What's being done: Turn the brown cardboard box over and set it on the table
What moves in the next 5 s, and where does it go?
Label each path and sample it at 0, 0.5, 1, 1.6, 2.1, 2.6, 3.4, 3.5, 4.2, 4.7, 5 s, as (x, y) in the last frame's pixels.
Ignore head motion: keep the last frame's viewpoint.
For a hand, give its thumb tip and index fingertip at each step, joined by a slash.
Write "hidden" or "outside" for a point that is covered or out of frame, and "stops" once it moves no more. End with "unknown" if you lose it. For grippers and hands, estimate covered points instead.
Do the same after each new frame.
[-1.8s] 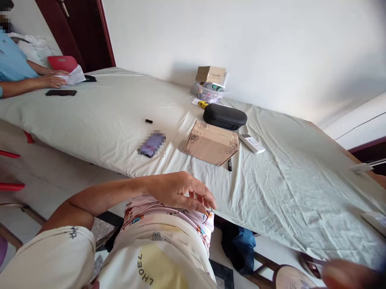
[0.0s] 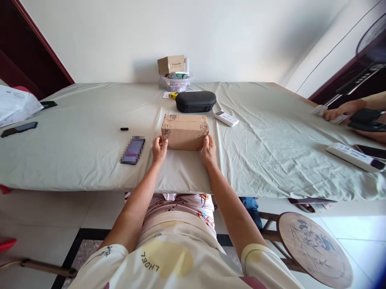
left hand: (165, 139)/(164, 137) (166, 145)/(161, 135) (165, 139)/(162, 134) (164, 139)/(162, 136) (176, 144)/(176, 135) (179, 147)/(181, 135) (181, 148)/(180, 136) (183, 149)/(178, 135) (174, 144)/(173, 136) (164, 141)/(164, 132) (171, 143)/(168, 134)
right hand: (207, 135)/(202, 131) (196, 145)/(198, 139) (207, 138)/(209, 132) (206, 137)/(205, 135) (208, 138)/(209, 132) (181, 147)/(179, 135) (195, 142)/(196, 138) (188, 148)/(186, 142) (193, 142)/(194, 133) (189, 145)/(188, 148) (176, 155)/(173, 152)

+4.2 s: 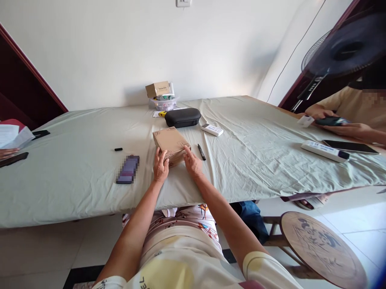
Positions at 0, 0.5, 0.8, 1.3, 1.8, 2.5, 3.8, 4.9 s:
left hand: (166, 158)/(165, 151) (157, 157)/(155, 148) (164, 158)/(160, 150) (166, 158)/(163, 151) (158, 156)/(159, 150) (161, 157)/(152, 152) (157, 160)/(154, 155) (165, 155)/(149, 149)
right hand: (184, 154)/(183, 146) (180, 157)/(180, 161) (169, 168)/(166, 167) (167, 166)/(165, 155) (189, 154)/(191, 147) (189, 156)/(189, 155) (188, 157)/(189, 153) (186, 152)/(192, 144)

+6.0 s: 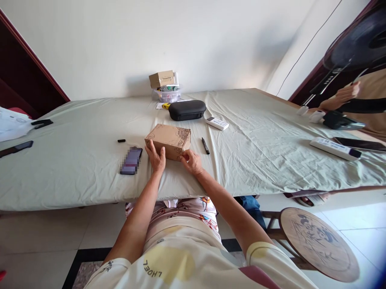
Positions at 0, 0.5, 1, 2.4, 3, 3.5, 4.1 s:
brown cardboard box with black doodles: (169, 141) (169, 138) (173, 140) (176, 135) (176, 136) (185, 137) (183, 140)
left hand: (163, 147)/(151, 140) (173, 152)/(169, 143) (173, 151)/(171, 145) (167, 151)/(165, 150) (177, 155)/(157, 142) (175, 159)/(161, 140) (170, 155)/(162, 140)
right hand: (180, 157)/(181, 157) (175, 158)/(172, 148) (187, 149)/(189, 140) (180, 157)/(183, 144) (177, 158)/(175, 150) (191, 148)/(194, 137) (195, 147)/(205, 134)

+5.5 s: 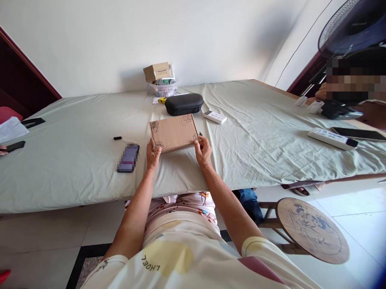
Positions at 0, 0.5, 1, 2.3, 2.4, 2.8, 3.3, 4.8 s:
smartphone with lit screen: (128, 157) (128, 157) (128, 157) (128, 157) (128, 157) (131, 154) (130, 156) (174, 151)
left hand: (159, 147)/(155, 137) (164, 146)/(153, 137) (176, 151)/(175, 140) (161, 147)/(156, 139) (151, 148)/(145, 140) (136, 160)/(121, 160) (137, 161)/(120, 160) (183, 162)/(162, 153)
right hand: (195, 140)/(196, 138) (196, 140)/(197, 139) (174, 150)/(172, 139) (193, 140)/(198, 135) (186, 144)/(197, 134) (185, 148)/(197, 137) (186, 142)/(198, 134) (180, 177)/(181, 172)

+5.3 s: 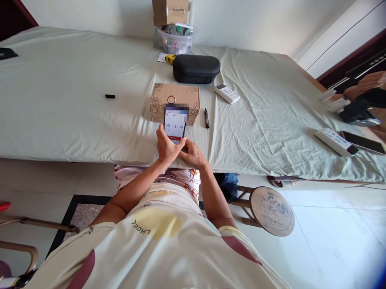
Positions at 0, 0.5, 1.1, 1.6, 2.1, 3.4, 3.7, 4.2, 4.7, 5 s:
smartphone with lit screen: (175, 124) (176, 125) (120, 121) (123, 125) stops
left hand: (183, 137)/(162, 122) (185, 138)/(165, 124) (129, 129)/(112, 120) (147, 118)/(128, 99) (162, 115)/(156, 110) (153, 109)/(146, 103) (157, 113)/(152, 104) (156, 113)/(153, 104) (156, 118)/(155, 119) (154, 118)/(153, 119)
right hand: (174, 151)/(179, 147) (175, 149)/(179, 147) (198, 121)/(195, 117) (186, 113)/(202, 100) (199, 110)/(196, 115) (194, 113)/(196, 116) (205, 112)/(202, 114) (208, 112)/(205, 113) (200, 117)/(199, 116) (197, 123)/(196, 120)

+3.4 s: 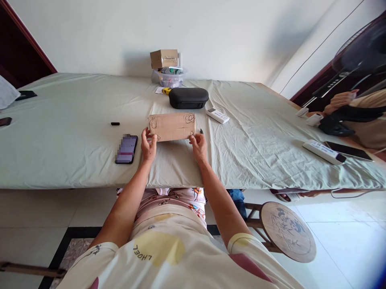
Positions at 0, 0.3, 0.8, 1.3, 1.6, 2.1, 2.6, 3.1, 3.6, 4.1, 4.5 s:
left hand: (154, 133)/(148, 128) (158, 136)/(153, 129) (158, 137)/(153, 129) (156, 141)/(155, 141) (154, 141)/(154, 142) stops
right hand: (191, 135)/(193, 137) (200, 134)/(197, 135) (203, 133)/(200, 134) (196, 137)/(195, 137) (193, 143)/(193, 140) (193, 143)/(192, 141) (194, 143)/(193, 141) (194, 143)/(193, 140) (193, 143)/(194, 141) (194, 139)/(194, 141) (189, 139)/(195, 144)

